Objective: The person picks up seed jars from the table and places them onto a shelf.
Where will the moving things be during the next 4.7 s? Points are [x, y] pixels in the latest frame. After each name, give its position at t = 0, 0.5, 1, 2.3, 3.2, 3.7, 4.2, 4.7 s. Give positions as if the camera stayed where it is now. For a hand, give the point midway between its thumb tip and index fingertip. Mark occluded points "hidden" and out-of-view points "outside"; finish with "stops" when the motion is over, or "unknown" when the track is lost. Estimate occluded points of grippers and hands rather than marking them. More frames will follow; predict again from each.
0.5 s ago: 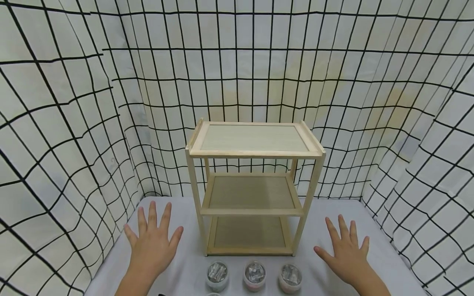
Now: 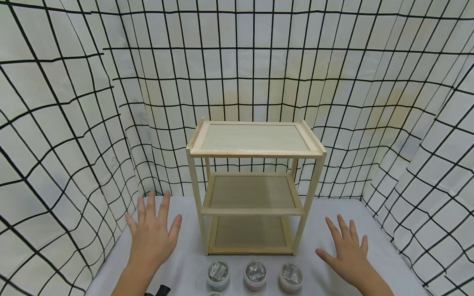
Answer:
left hand: [166, 203] [167, 196] [166, 186] [173, 165] [181, 153] [186, 151] [190, 152] [190, 154]
right hand: [309, 232] [308, 237] [306, 244] [293, 261] [284, 266] [282, 269] stops

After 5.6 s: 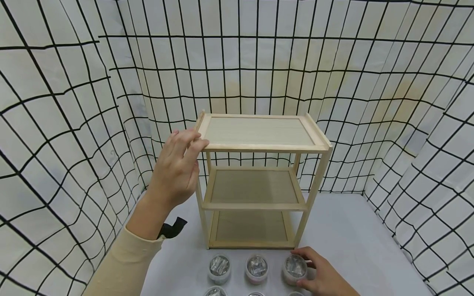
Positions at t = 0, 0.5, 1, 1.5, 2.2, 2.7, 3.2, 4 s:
clear seed jar with yellow label: [295, 270] [301, 264] [305, 259] [307, 259] [311, 257] [315, 254] [319, 247] [323, 233]
right hand: [283, 265] [289, 260] [291, 255] [294, 254] [299, 252] [303, 248] [308, 243] [314, 229]

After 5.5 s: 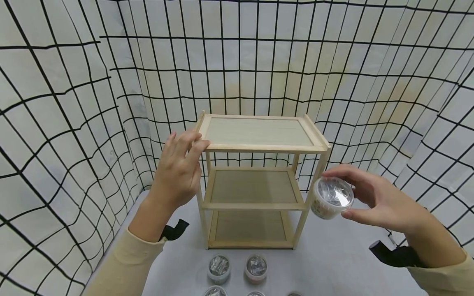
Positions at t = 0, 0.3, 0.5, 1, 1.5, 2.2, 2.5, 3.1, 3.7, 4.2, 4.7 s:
clear seed jar with yellow label: [331, 197] [331, 191] [330, 186] [331, 173] [329, 158] [321, 136] [314, 130] [304, 122] [297, 123] [295, 126] [292, 126]
right hand: [323, 193] [322, 186] [322, 183] [324, 169] [322, 153] [312, 130] [306, 124] [296, 116] [287, 117] [286, 120] [283, 120]

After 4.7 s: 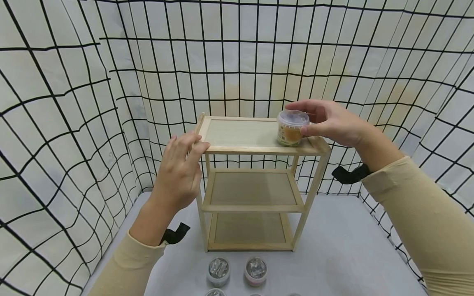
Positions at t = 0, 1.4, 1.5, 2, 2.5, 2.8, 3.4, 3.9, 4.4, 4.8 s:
right hand: [283, 122] [284, 118] [282, 119] [283, 112] [278, 115] [279, 117] [279, 118] stops

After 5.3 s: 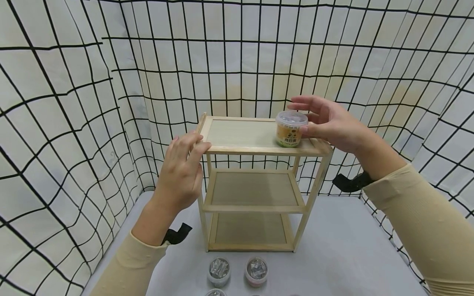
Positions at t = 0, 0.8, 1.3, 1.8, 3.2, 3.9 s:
right hand: [284, 117] [301, 114] [315, 122] [327, 144] [322, 223] [313, 250]

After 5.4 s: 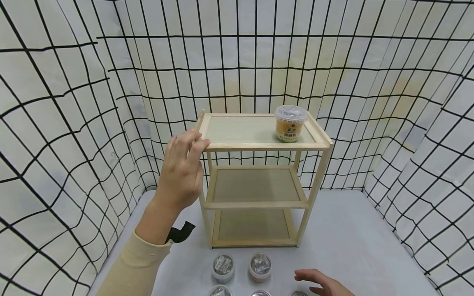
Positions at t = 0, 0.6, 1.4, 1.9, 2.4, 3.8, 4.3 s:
clear seed jar with foil lid: [299, 294] [299, 294] [300, 291] [301, 290] [306, 284] [314, 259] [316, 249]
right hand: [290, 281] [287, 287] [289, 289] [290, 289] [295, 279] [306, 254] [309, 244]

